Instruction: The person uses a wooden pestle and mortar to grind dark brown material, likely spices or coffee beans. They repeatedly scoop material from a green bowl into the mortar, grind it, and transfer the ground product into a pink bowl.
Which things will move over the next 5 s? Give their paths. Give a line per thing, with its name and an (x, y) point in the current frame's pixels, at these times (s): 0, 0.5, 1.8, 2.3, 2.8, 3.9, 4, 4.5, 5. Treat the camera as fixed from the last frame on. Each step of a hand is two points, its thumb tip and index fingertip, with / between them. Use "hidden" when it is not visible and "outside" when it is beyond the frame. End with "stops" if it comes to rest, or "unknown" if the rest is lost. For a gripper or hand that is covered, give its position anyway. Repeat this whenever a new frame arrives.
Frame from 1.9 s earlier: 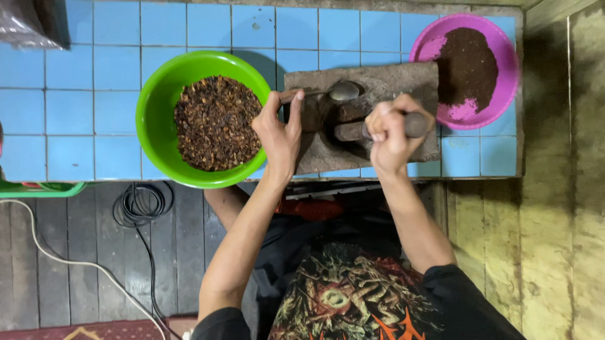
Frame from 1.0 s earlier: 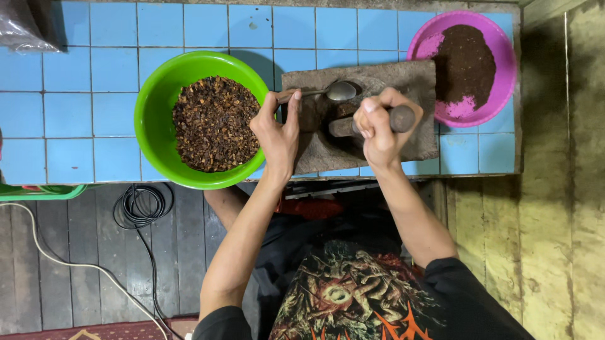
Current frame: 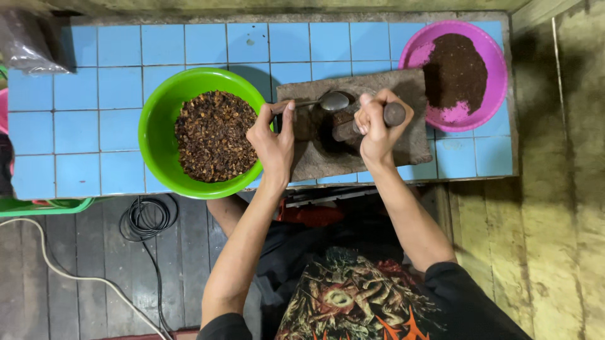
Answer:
wooden pestle: (362, 125) (363, 117) (357, 114) (368, 110) (387, 114) (403, 121) (394, 119) (384, 134) (369, 131)
right hand: (364, 95)/(367, 121) (366, 82)/(369, 109) (357, 79)/(359, 107) (376, 69)/(378, 101) (420, 79)/(417, 104) (452, 96)/(441, 122) (438, 99)/(430, 118) (415, 109)/(410, 130) (383, 105)/(383, 129)

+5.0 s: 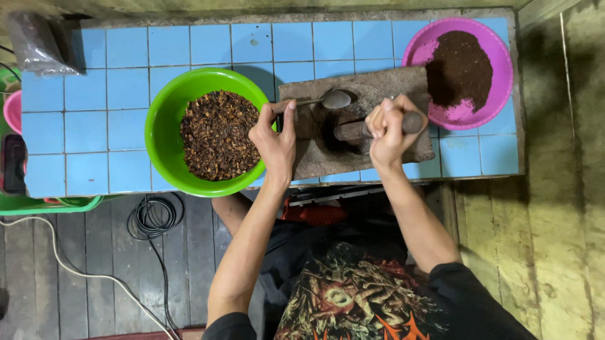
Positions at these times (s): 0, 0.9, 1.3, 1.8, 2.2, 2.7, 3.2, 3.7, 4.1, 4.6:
wooden pestle: (371, 128) (385, 117) (378, 126) (401, 117) (374, 123) (383, 127) (389, 125) (381, 124) (416, 125) (423, 127)
right hand: (385, 102)/(385, 126) (412, 84)/(411, 107) (397, 100)/(398, 121) (454, 89)/(447, 116) (389, 96)/(392, 120) (405, 107)/(408, 123) (426, 96)/(424, 122) (404, 96)/(405, 117) (487, 98)/(471, 119) (495, 109)/(486, 125)

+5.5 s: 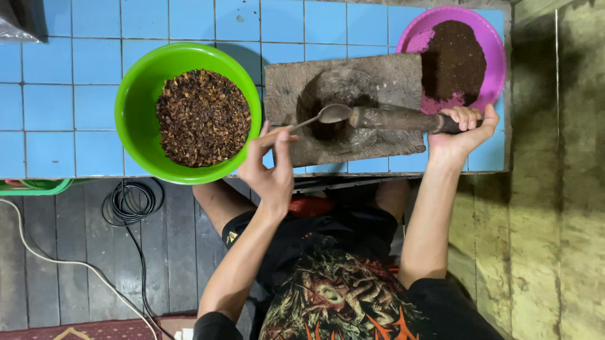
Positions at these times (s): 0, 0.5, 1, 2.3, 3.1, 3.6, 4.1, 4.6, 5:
metal spoon: (308, 122) (304, 125) (314, 129) (323, 147) (318, 132) (312, 131) (303, 127) (309, 121) (313, 123)
left hand: (282, 130)/(286, 137) (286, 144)/(285, 145) (297, 150)/(297, 154) (312, 181)/(308, 180) (292, 137)/(295, 152) (291, 139)/(293, 149) (287, 133)/(285, 137) (272, 133)/(274, 130) (279, 129)/(281, 127)

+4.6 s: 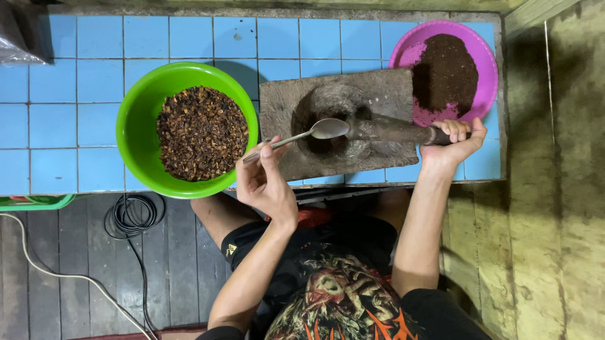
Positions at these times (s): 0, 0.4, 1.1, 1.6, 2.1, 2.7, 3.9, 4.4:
metal spoon: (300, 136) (304, 138) (298, 131) (302, 132) (298, 130) (302, 134) (293, 125) (297, 128)
left hand: (264, 149)/(266, 145) (271, 144)/(273, 142) (268, 135)/(270, 131) (271, 140)/(272, 134) (261, 139)/(261, 133) (269, 132)/(268, 129) stops

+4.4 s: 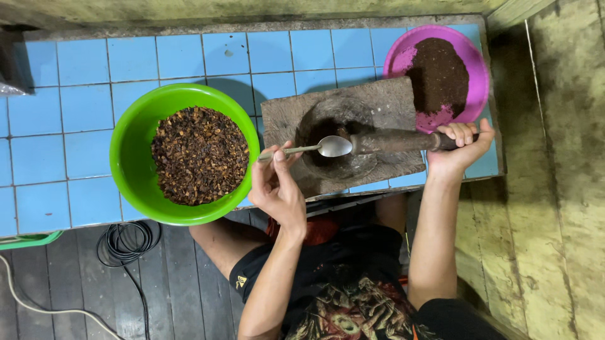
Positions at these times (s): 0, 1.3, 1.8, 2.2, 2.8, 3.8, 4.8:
metal spoon: (308, 148) (311, 148) (313, 147) (317, 147) (320, 154) (319, 155) (318, 160)
left hand: (277, 155)/(278, 152) (279, 155)/(276, 149) (282, 157)/(281, 150) (288, 159)/(290, 150) (307, 159)/(313, 157) (290, 175)/(293, 168) (286, 173)/(289, 168)

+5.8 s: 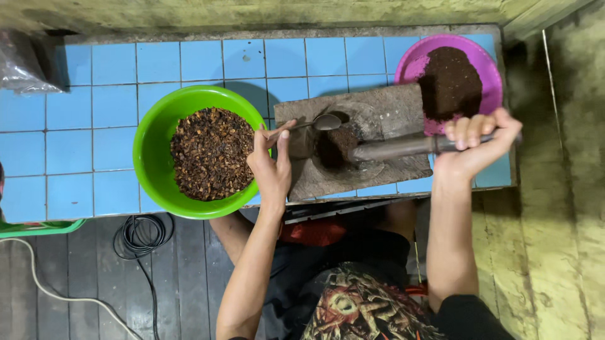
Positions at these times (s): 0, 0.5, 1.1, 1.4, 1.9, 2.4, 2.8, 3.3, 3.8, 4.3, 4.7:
wooden pestle: (427, 145) (399, 142) (382, 138) (387, 141) (406, 140) (379, 138) (373, 137) (401, 133) (373, 132) (368, 138) (393, 139)
right hand: (499, 116)/(487, 135) (449, 110)/(443, 138) (408, 108)/(407, 132) (437, 110)/(426, 133) (462, 110)/(452, 137) (410, 109)/(407, 131) (394, 112)/(392, 124) (444, 100)/(443, 129) (385, 98)/(390, 122) (377, 112)/(383, 134) (418, 109)/(418, 135)

